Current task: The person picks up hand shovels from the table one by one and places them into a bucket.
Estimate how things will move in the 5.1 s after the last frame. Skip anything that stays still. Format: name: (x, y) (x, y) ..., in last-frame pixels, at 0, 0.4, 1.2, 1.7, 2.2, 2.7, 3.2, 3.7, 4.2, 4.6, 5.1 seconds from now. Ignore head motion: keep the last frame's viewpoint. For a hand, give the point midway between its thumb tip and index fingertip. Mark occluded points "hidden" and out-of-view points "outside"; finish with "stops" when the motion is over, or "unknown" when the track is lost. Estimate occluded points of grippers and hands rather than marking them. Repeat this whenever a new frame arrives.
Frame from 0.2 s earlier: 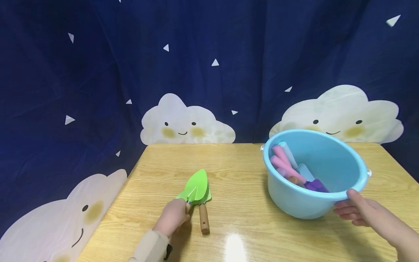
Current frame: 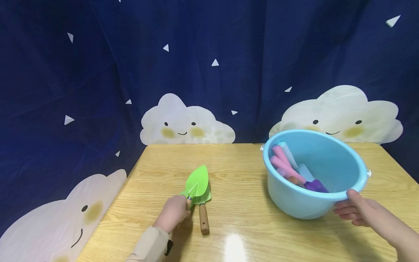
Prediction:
bright green pointed shovel with wooden handle: (192, 191) (195, 187) (212, 168) (221, 155) (231, 147) (242, 143) (252, 145) (273, 147) (290, 157) (300, 168) (309, 180)
left hand: (190, 213) (193, 208) (207, 187) (216, 176) (222, 166) (232, 161) (242, 163) (256, 165) (269, 162) (282, 167) (293, 176)

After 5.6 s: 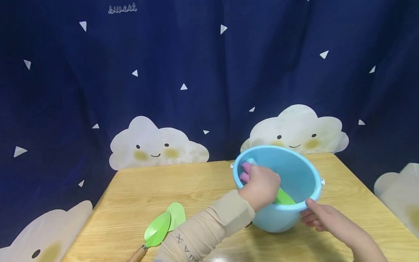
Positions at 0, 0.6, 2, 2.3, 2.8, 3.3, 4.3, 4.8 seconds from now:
bright green pointed shovel with wooden handle: (151, 238) (151, 238) (151, 238) (151, 238) (151, 238) (152, 228) (152, 219) (163, 195)
left hand: (267, 188) (279, 193) (188, 207) (176, 218) (163, 237) (145, 246) (146, 237) (157, 214)

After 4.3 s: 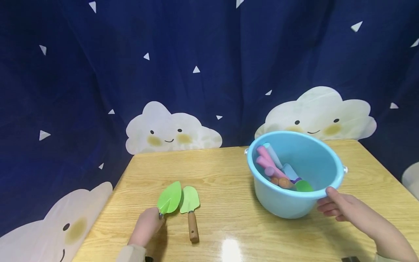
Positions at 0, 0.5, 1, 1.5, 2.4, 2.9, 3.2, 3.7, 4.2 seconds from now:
bright green pointed shovel with wooden handle: (165, 206) (175, 185) (184, 175) (191, 170) (203, 162) (209, 158) (216, 156) (230, 155) (245, 153)
left hand: (162, 219) (171, 199) (180, 187) (187, 183) (197, 174) (204, 169) (209, 166) (223, 165) (235, 164)

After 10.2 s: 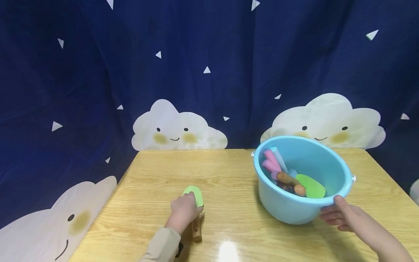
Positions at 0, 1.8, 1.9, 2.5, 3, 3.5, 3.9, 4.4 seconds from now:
pale green shovel with wooden handle: (197, 203) (198, 191) (200, 189) (209, 161) (219, 145) (227, 136) (236, 134) (250, 133)
left hand: (199, 205) (195, 209) (196, 206) (201, 179) (209, 162) (215, 153) (222, 150) (234, 147)

